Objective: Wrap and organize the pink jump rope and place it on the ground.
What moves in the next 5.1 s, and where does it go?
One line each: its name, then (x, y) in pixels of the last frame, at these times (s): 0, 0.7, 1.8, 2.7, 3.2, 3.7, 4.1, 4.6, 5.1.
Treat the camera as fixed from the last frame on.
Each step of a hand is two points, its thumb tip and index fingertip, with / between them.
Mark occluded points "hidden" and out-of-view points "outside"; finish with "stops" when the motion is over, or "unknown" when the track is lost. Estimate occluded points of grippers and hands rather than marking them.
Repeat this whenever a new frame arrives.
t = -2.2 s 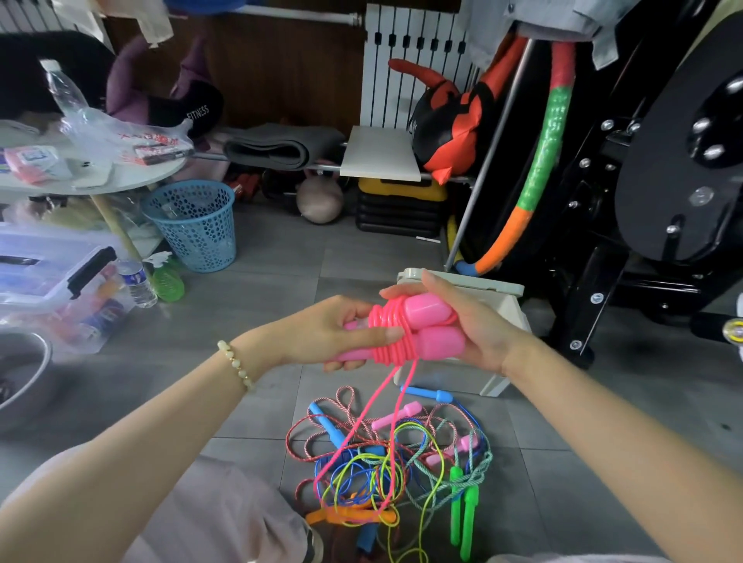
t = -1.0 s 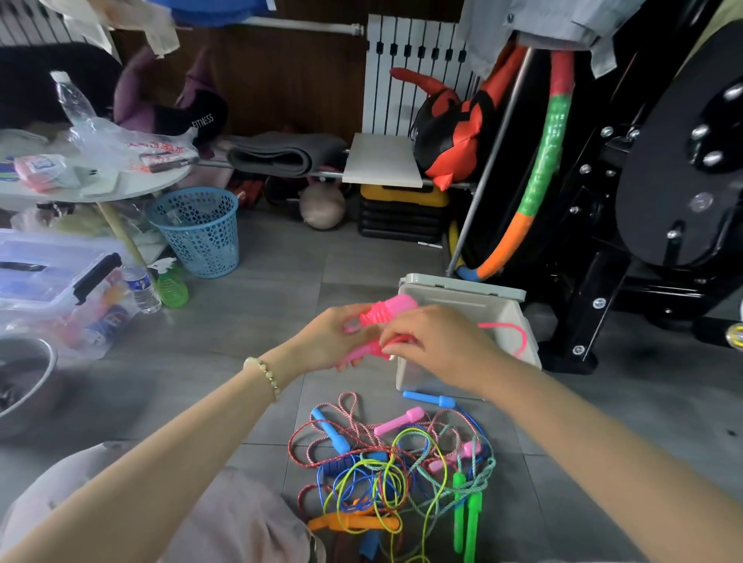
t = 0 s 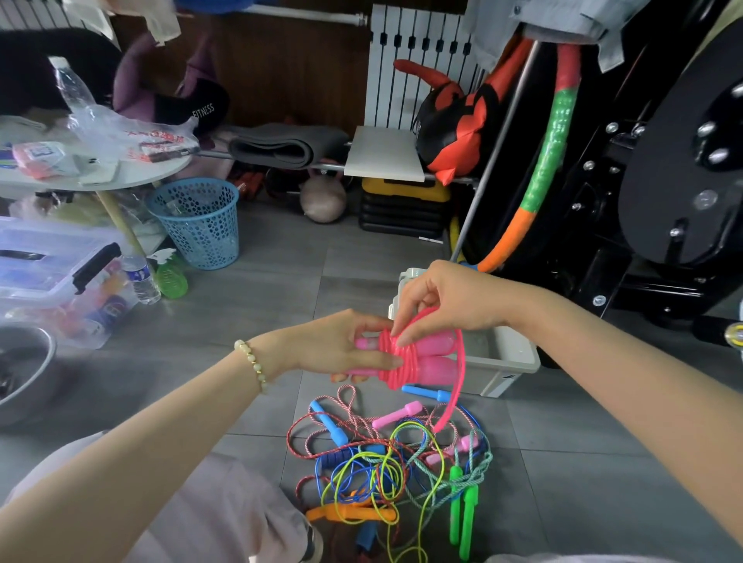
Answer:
pink jump rope: (404, 359) (395, 366) (369, 298) (381, 331) (384, 320) (383, 303) (378, 306) (389, 311) (397, 316)
left hand: (405, 363)/(405, 353) (393, 353)/(353, 375) (365, 291)/(352, 297) (383, 367)/(400, 328) (369, 287)/(404, 310) (379, 290)/(389, 286) (374, 291)/(382, 286) (378, 288)/(394, 291) (397, 306)/(405, 306)
right hand: (390, 345)/(388, 337) (373, 332)/(367, 333) (375, 357)/(371, 348) (383, 341)/(386, 317) (383, 313)/(382, 299) (386, 312)/(400, 304) (387, 319)/(396, 303) (403, 286)/(427, 281) (429, 270)/(423, 284)

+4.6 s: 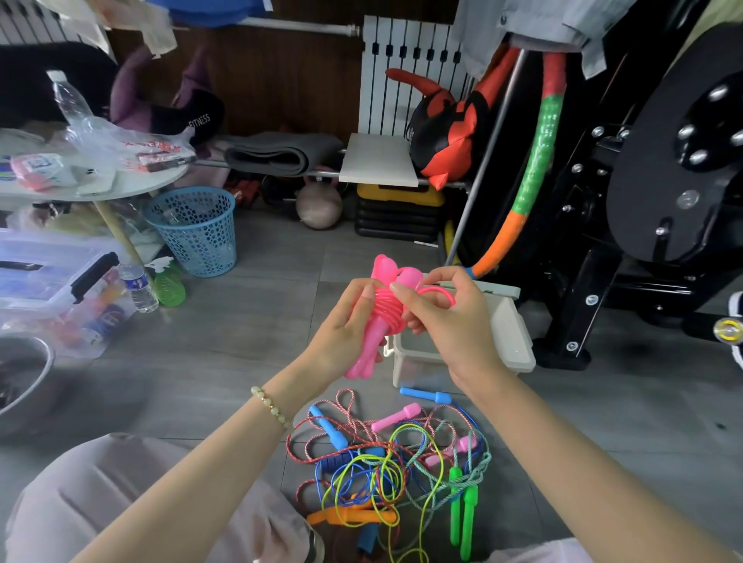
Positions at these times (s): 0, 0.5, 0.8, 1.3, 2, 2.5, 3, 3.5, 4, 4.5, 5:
pink jump rope: (384, 311) (392, 316) (395, 320) (376, 324) (374, 338) (374, 346) (377, 347) (373, 349) (361, 344) (351, 352) (344, 355)
left hand: (373, 289)/(389, 292) (392, 306)/(399, 306) (391, 305)/(399, 313) (379, 315)/(383, 319) (380, 315)/(377, 329) (378, 322)/(376, 330) (379, 325)/(380, 332) (376, 326)/(369, 333) (367, 318)/(378, 336) (354, 321)/(371, 348) (351, 327)/(362, 353)
right hand: (397, 286)/(420, 282) (422, 271)/(416, 284) (415, 278)/(393, 290) (385, 308)/(372, 296) (380, 329)/(380, 323) (385, 326)/(383, 331) (392, 324)/(385, 322) (379, 336)/(378, 330) (377, 331)/(372, 331) (367, 338)/(363, 336) (352, 346)/(358, 348)

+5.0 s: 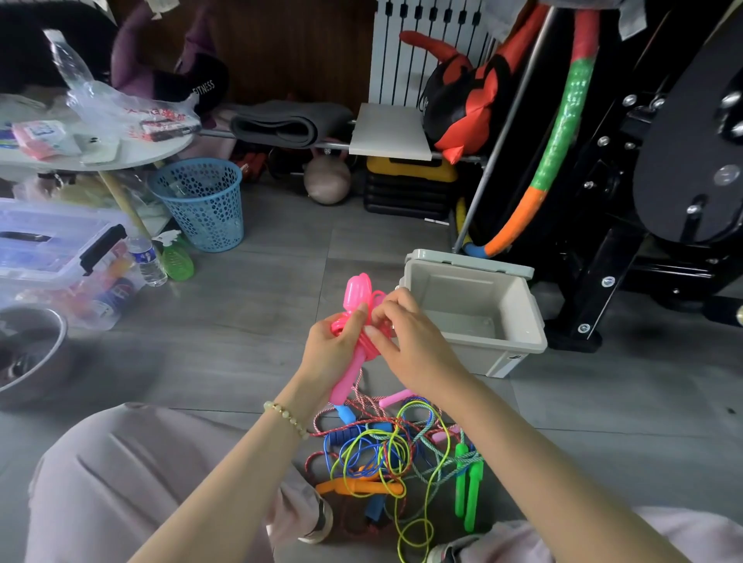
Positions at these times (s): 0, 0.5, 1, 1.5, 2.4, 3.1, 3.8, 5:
pink jump rope: (358, 332) (369, 324) (371, 327) (367, 322) (366, 337) (375, 336) (376, 335) (326, 275)
left hand: (364, 304)/(375, 330) (366, 295)/(360, 308) (375, 310)/(372, 315) (377, 305)/(381, 310) (374, 314)/(372, 318) (372, 310)/(379, 322) (371, 311)/(390, 323) (333, 259)/(343, 281)
right hand: (366, 323)/(372, 325) (404, 295)/(394, 306) (389, 296)/(398, 297) (387, 297)/(378, 301) (382, 320)/(372, 325) (391, 316)/(380, 319) (369, 329)/(386, 321) (340, 280)/(316, 291)

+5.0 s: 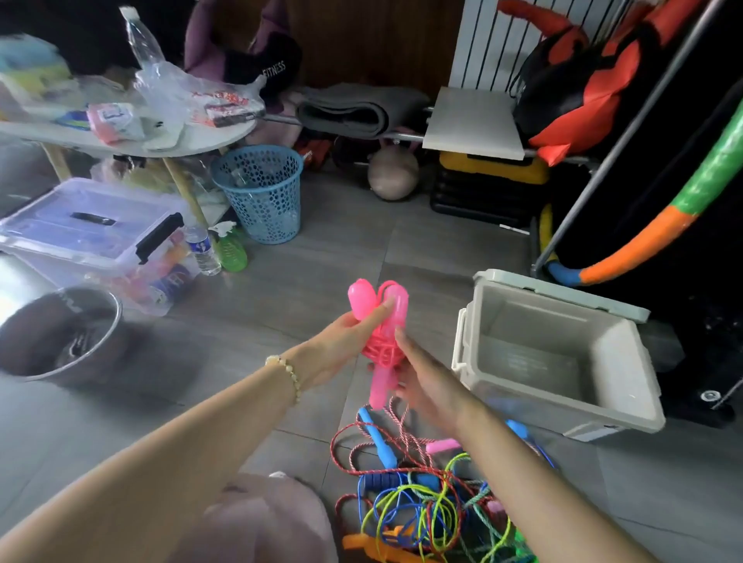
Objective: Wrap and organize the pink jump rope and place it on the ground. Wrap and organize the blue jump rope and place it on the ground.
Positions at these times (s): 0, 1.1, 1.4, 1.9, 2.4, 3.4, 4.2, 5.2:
pink jump rope: (382, 339) (408, 353) (406, 360) stops
blue jump rope: (398, 488) (398, 488) (383, 475) (378, 450) (417, 417) (577, 542) outside outside
left hand: (391, 298)/(401, 325) (374, 388)/(368, 382) (381, 419)/(378, 411) (369, 435)/(358, 441) (392, 379)/(377, 404) outside outside outside
right hand: (398, 330)/(366, 334) (397, 352)/(428, 355) (408, 406)/(415, 407) (382, 436)/(381, 442) (476, 436)/(482, 465) outside outside outside/(663, 535)

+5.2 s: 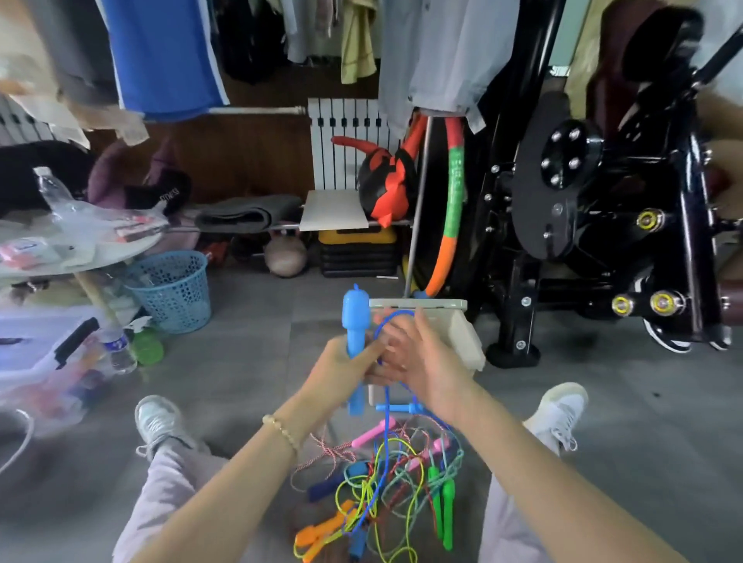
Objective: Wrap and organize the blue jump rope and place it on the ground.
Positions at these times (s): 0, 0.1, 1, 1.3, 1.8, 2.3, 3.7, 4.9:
blue jump rope: (365, 354) (355, 317) (331, 307) (317, 305) (295, 292) (339, 348) (282, 297) (351, 382)
left hand: (388, 336)/(393, 351) (379, 297)/(389, 305) (345, 275)/(355, 283) (316, 248)/(330, 253) (314, 253)/(323, 260) (355, 344)/(357, 350) (295, 239)/(306, 244) (355, 354)/(375, 366)
right hand: (409, 308)/(373, 314) (402, 330)/(361, 339) (374, 335)/(338, 351) (362, 362)/(358, 366) (331, 371)/(335, 387) (368, 281)/(353, 294) (360, 373)/(350, 379) (361, 284)/(345, 289)

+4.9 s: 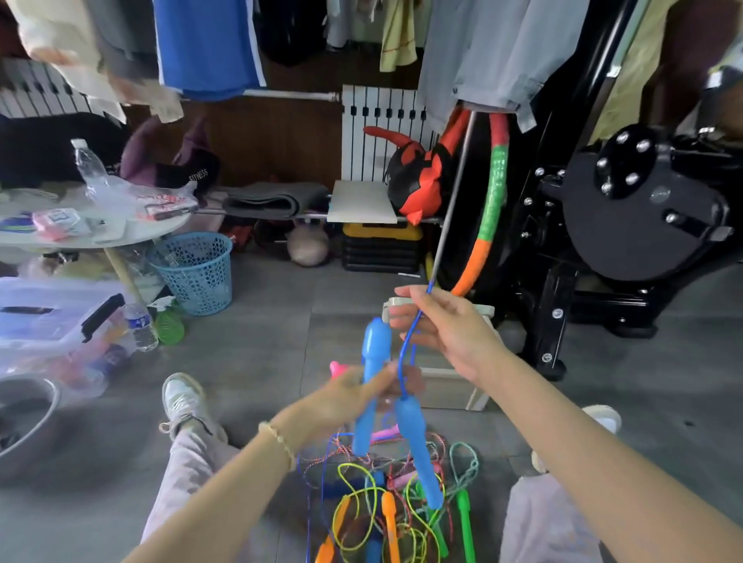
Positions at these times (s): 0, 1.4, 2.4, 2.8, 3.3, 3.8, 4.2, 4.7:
blue jump rope: (392, 395) (401, 409) (397, 373) (391, 376) (391, 373) (393, 375) (395, 375) (371, 356)
left hand: (398, 364)/(417, 378) (434, 413)/(442, 419) (421, 400)/(417, 375) (413, 406)/(399, 414) (410, 401)/(402, 411) (412, 410)/(408, 419) (411, 400)/(415, 408) (386, 359)/(399, 371)
right hand: (412, 289)/(394, 294) (378, 383)/(375, 328) (383, 350)/(404, 312) (375, 352)/(381, 313) (379, 347)/(385, 310) (381, 347)/(386, 310) (382, 347)/(385, 310) (414, 374)/(378, 396)

